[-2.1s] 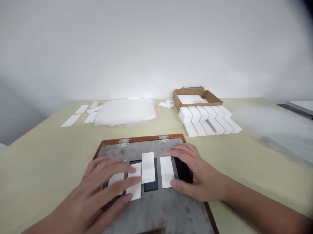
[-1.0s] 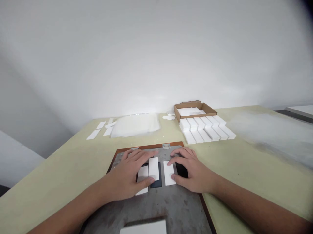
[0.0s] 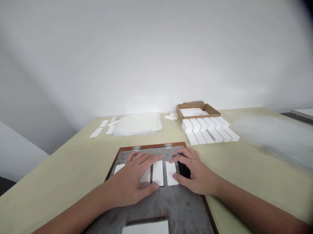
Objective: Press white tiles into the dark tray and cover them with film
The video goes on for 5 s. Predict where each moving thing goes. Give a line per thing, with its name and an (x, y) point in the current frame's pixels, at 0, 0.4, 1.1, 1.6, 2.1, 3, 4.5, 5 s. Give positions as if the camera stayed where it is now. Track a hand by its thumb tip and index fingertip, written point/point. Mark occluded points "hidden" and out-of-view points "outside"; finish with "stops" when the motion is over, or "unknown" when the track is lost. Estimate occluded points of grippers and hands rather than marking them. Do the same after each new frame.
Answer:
white rectangular tile: (119, 170) (119, 170) (119, 170) (119, 170) (119, 170) (119, 170) (114, 182) (114, 183)
left hand: (156, 183)/(163, 159) (158, 184)/(163, 160) (141, 189)/(153, 187) (142, 186)/(152, 182) (128, 190)/(138, 171) (126, 192)/(138, 181) (112, 186)/(123, 170) outside
right hand: (176, 177)/(171, 165) (176, 176)/(171, 166) (177, 173)/(172, 166) (178, 173)/(173, 166) (179, 170)/(174, 164) (180, 170)/(175, 163) (182, 171)/(177, 162) (187, 151)/(184, 152)

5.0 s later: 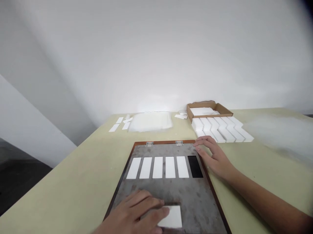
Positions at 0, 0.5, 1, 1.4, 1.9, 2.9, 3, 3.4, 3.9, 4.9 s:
hinged slotted metal plate: (164, 187) (167, 181) (164, 124) (163, 114) (158, 114) stops
left hand: (158, 229)/(169, 215) (148, 210)/(165, 202) (159, 114)/(163, 111) (154, 95)/(153, 94) (123, 144)/(132, 139) (116, 205)/(125, 190) (117, 207)/(126, 191) (115, 207)/(125, 192) (117, 187)/(124, 180) (129, 185)/(127, 168)
right hand: (197, 147)/(194, 148) (204, 142)/(200, 141) (205, 142)/(201, 140) (196, 152)/(191, 144) (195, 153)/(193, 143) (133, 182)/(129, 155) (134, 183)/(130, 156) (134, 183)/(132, 159) (134, 184)/(132, 157) (134, 184)/(136, 167)

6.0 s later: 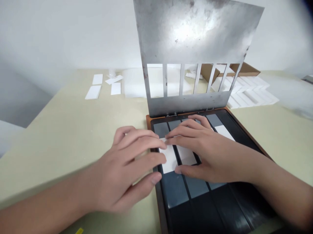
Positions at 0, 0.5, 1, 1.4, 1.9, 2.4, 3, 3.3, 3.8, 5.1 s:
translucent film strip: (169, 157) (169, 157) (168, 157) (168, 156) (167, 154) (166, 153) (167, 154) (167, 153) (166, 154) (166, 151)
left hand: (151, 168)/(166, 164) (154, 179)/(172, 172) (153, 175)/(172, 173) (167, 224)/(177, 194) (168, 203)/(172, 177) (162, 179)/(166, 173) (164, 203)/(169, 178) (167, 191)/(172, 172) (162, 169)/(170, 158) (164, 193)/(171, 169)
right hand: (177, 169)/(167, 149) (177, 168)/(167, 147) (173, 184)/(167, 150) (171, 159)/(167, 148) (169, 178)/(158, 131) (168, 173)/(158, 135) (171, 150)/(160, 139) (173, 146)/(160, 138) (165, 171)/(159, 137) (171, 143)/(166, 141)

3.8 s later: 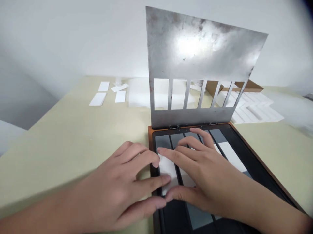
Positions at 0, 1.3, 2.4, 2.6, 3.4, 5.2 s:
left hand: (163, 192)/(173, 178) (164, 223)/(172, 191) (164, 216)/(174, 192) (164, 219)/(174, 192) (160, 206)/(167, 195) outside/(201, 233)
right hand: (166, 193)/(161, 153) (174, 160)/(168, 157) (177, 166)/(171, 172) (177, 166)/(171, 171) (176, 190)/(185, 199) (195, 179)/(189, 171)

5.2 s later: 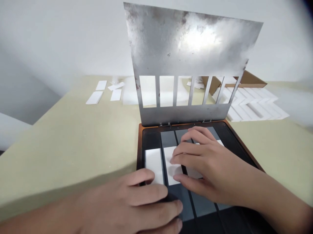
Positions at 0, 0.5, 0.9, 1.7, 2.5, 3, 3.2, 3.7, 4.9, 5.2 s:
left hand: outside/(180, 229) (162, 233)/(177, 212) (160, 219)/(173, 177) (163, 230)/(180, 189) outside/(177, 216) outside/(179, 216) outside/(178, 216) outside/(179, 216) outside/(180, 214) (164, 209)/(178, 188)
right hand: (177, 176)/(173, 169) (180, 208)/(169, 161) (180, 206)/(166, 155) (184, 169)/(165, 150) (182, 182)/(167, 153) (181, 181)/(173, 162) (181, 182)/(173, 162) (182, 180)/(172, 164) (181, 184)/(172, 164) (178, 214)/(173, 162)

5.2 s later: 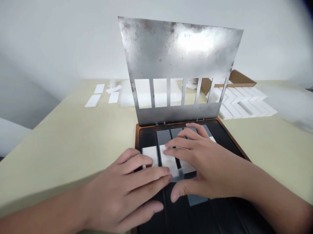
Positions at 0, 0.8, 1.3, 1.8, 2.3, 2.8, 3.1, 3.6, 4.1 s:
left hand: (159, 199)/(171, 180) (160, 216)/(173, 191) (166, 219)/(177, 179) (160, 197)/(172, 169) (157, 232)/(177, 187) (160, 214)/(175, 172) (154, 191)/(166, 165) (159, 210)/(174, 175) (158, 204)/(172, 173)
right hand: (170, 201)/(167, 158) (174, 163)/(165, 154) (178, 158)/(163, 153) (169, 178)/(162, 151) (169, 160)/(163, 153) (170, 193)/(163, 156) (165, 176)/(162, 154) (168, 156)/(162, 154) (169, 155)/(162, 138)

